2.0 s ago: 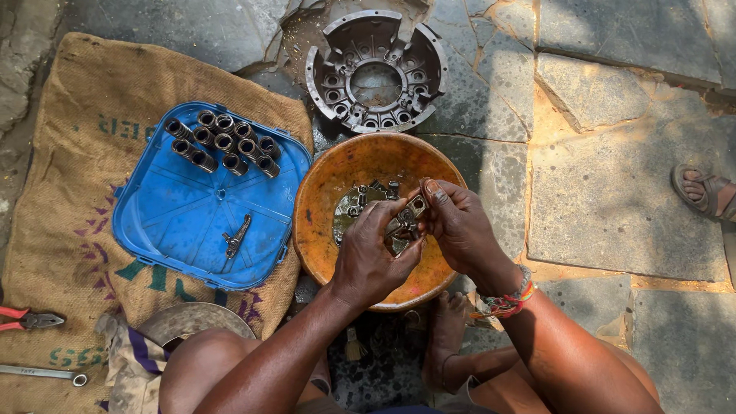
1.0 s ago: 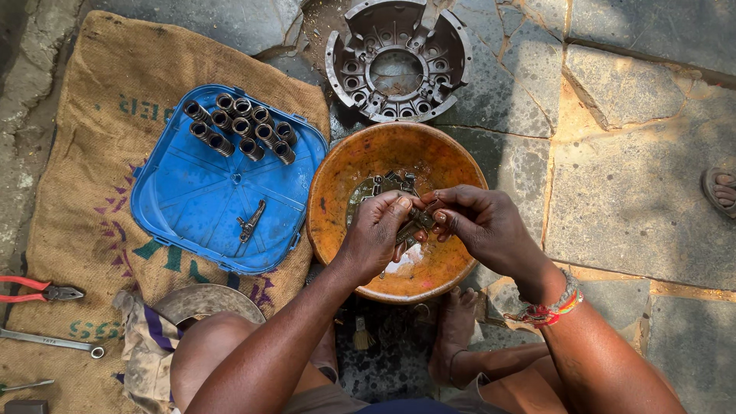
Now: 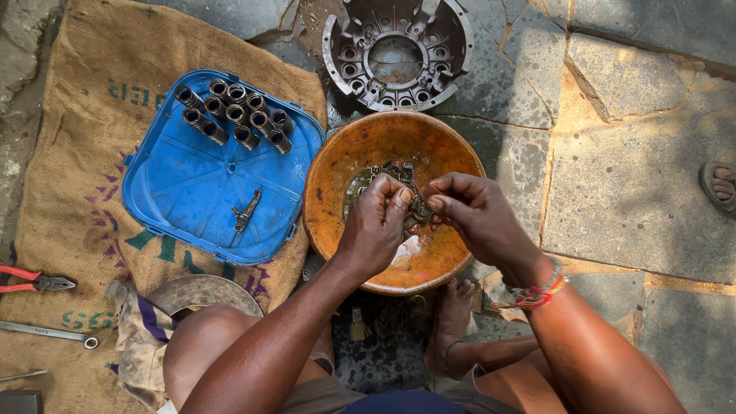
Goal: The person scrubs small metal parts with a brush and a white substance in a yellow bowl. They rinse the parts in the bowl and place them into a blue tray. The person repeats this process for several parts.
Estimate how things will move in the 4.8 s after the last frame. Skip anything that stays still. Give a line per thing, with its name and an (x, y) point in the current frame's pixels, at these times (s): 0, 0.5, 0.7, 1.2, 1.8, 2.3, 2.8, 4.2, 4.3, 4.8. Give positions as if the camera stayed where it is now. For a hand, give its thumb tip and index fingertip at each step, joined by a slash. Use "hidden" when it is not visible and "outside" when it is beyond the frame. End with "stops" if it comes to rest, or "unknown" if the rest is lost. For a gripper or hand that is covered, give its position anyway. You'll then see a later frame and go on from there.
small piece of brown sandpaper: (428, 195) (427, 196) (420, 184) (452, 177) (440, 191) (427, 207) (458, 173) (434, 198) (429, 200) (427, 195)
right hand: (436, 200)/(431, 197) (434, 202)/(434, 203) (428, 192)/(423, 193) (465, 185)/(456, 190) (442, 201)/(433, 184) (433, 208)/(429, 205) (460, 181)/(449, 179) (441, 204)/(439, 193) stops

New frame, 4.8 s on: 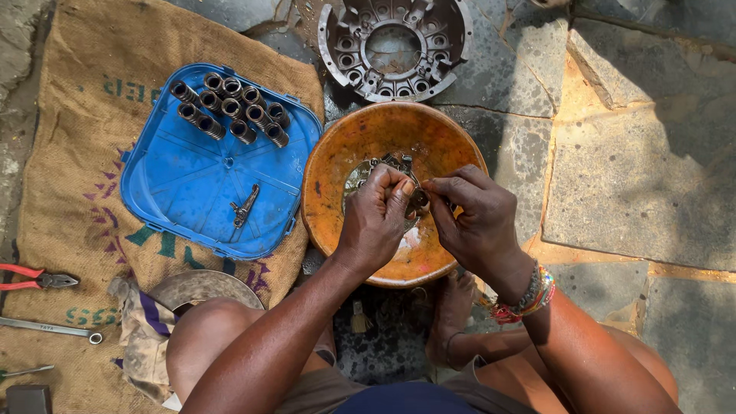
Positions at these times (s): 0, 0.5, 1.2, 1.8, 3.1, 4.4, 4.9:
metal clutch release lever: (419, 199) (418, 200) (418, 197) (403, 182) (401, 180) (447, 192) (436, 178)
small piece of brown sandpaper: (422, 186) (421, 185) (427, 188) (429, 204) (398, 218) (481, 187) (441, 189)
left hand: (410, 188)/(409, 193) (408, 189)/(408, 193) (408, 183)/(411, 190) (388, 169)/(392, 176) (386, 175)/(387, 177) (419, 199)/(430, 197) (410, 193)/(421, 178)
right hand: (435, 199)/(431, 187) (433, 198)/(430, 188) (437, 201)/(433, 193) (446, 202)/(444, 194) (407, 214)/(404, 209) (488, 161)/(482, 166) (453, 196)/(446, 180)

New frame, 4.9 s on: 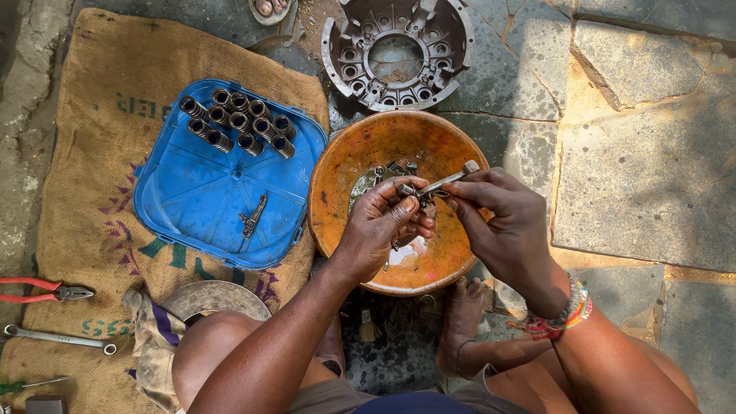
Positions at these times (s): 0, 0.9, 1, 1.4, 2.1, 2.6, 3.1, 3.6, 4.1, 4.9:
metal clutch release lever: (439, 184) (436, 171) (435, 178) (438, 171) (435, 177) (435, 171) (431, 169) (432, 174) (429, 164) (428, 165)
small piece of brown sandpaper: (443, 195) (437, 187) (436, 196) (434, 194) (436, 195) (426, 197) (433, 186) (420, 204) (432, 182) (430, 180)
left hand: (413, 200)/(424, 184) (418, 211)/(418, 188) (417, 208)/(417, 185) (420, 213)/(420, 188) (419, 215)/(418, 191) (417, 209)/(415, 186) stops
right hand: (455, 202)/(447, 186) (443, 198)/(442, 188) (443, 199)/(443, 187) (440, 202)/(441, 192) (437, 201)/(438, 188) (428, 208)/(433, 199) (431, 198)/(436, 189) (427, 208)/(429, 199) (431, 194)/(435, 186) (430, 198)/(432, 189)

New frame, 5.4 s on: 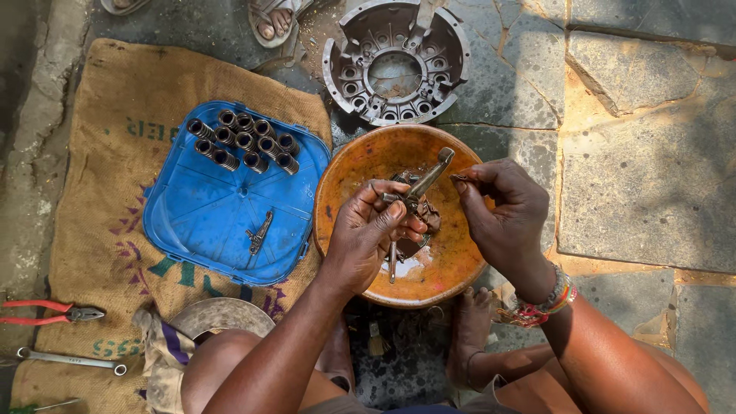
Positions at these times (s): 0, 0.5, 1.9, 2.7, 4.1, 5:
metal clutch release lever: (422, 184) (423, 192) (416, 203) (419, 198) (405, 219) (397, 209)
small piece of brown sandpaper: (461, 177) (441, 178) (417, 204) (440, 175) (416, 213) (422, 197)
left hand: (398, 206)/(405, 189) (420, 228)/(409, 209) (404, 230)/(405, 200) (408, 237)/(408, 216) (389, 200)/(406, 215) (378, 196)/(388, 209)
right hand: (464, 181)/(468, 177) (442, 188)/(443, 179) (425, 206)/(426, 202) (445, 186)/(445, 182) (416, 231)/(415, 222) (420, 211)/(422, 204)

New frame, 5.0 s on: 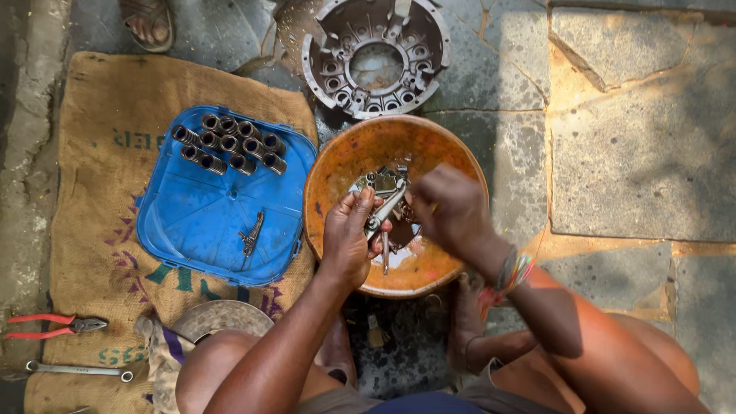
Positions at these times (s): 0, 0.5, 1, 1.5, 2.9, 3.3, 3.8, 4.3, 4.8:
metal clutch release lever: (386, 207) (406, 205) (389, 195) (408, 216) (390, 228) (386, 188) (349, 183) (350, 183) (377, 177)
small piece of brown sandpaper: (409, 193) (421, 187) (427, 184) (419, 196) (392, 220) (431, 183) hidden hidden hidden
wet brown rag: (408, 213) (408, 213) (408, 213) (408, 213) (408, 213) (408, 213) (404, 216) (398, 211) (418, 189)
left hand: (368, 195)/(378, 207) (396, 210)/(393, 204) (358, 190)/(388, 190) (380, 205)/(409, 218) (372, 210)/(405, 212) (371, 191)/(381, 184) (363, 191)/(358, 177) (369, 194)/(360, 180) (390, 187)/(388, 180)
right hand: (408, 208)/(411, 201) (426, 187)/(427, 182) (434, 186)/(432, 174) (417, 199)/(415, 195) (402, 213)/(400, 210) (435, 188)/(436, 186) (420, 229)/(420, 216) (404, 229)/(404, 209) (436, 165)/(423, 162)

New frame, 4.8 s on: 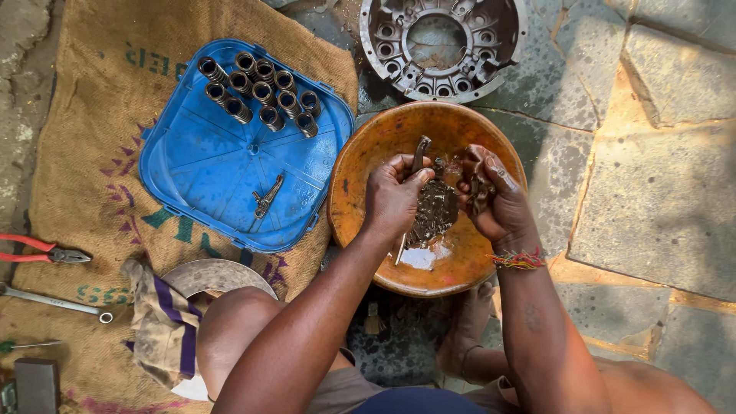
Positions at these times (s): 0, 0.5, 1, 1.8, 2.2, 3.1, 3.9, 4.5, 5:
metal clutch release lever: (419, 158) (433, 158) (434, 155) (451, 171) (415, 175) (400, 164) (407, 168) (402, 159) (395, 165)
wet brown rag: (477, 187) (436, 155) (442, 193) (495, 205) (459, 213) (433, 245) stops
pale toothbrush: (401, 247) (401, 247) (401, 247) (401, 247) (401, 247) (451, 183) (452, 189) (450, 182) (442, 187)
left hand: (431, 172)/(430, 164) (437, 180)/(443, 158) (446, 178)/(441, 164) (454, 176)/(460, 164) (440, 180)/(426, 177) (422, 170)/(420, 167) (422, 174)/(421, 164) (422, 170)/(420, 161) (413, 164)/(410, 157)
right hand: (489, 159)/(473, 153) (447, 120)/(437, 130) (455, 138)/(445, 152) (473, 198)/(467, 186) (454, 216)/(449, 208) (465, 204)/(456, 173) (469, 223)/(450, 190) (474, 222)/(459, 187) (469, 223)/(448, 192)

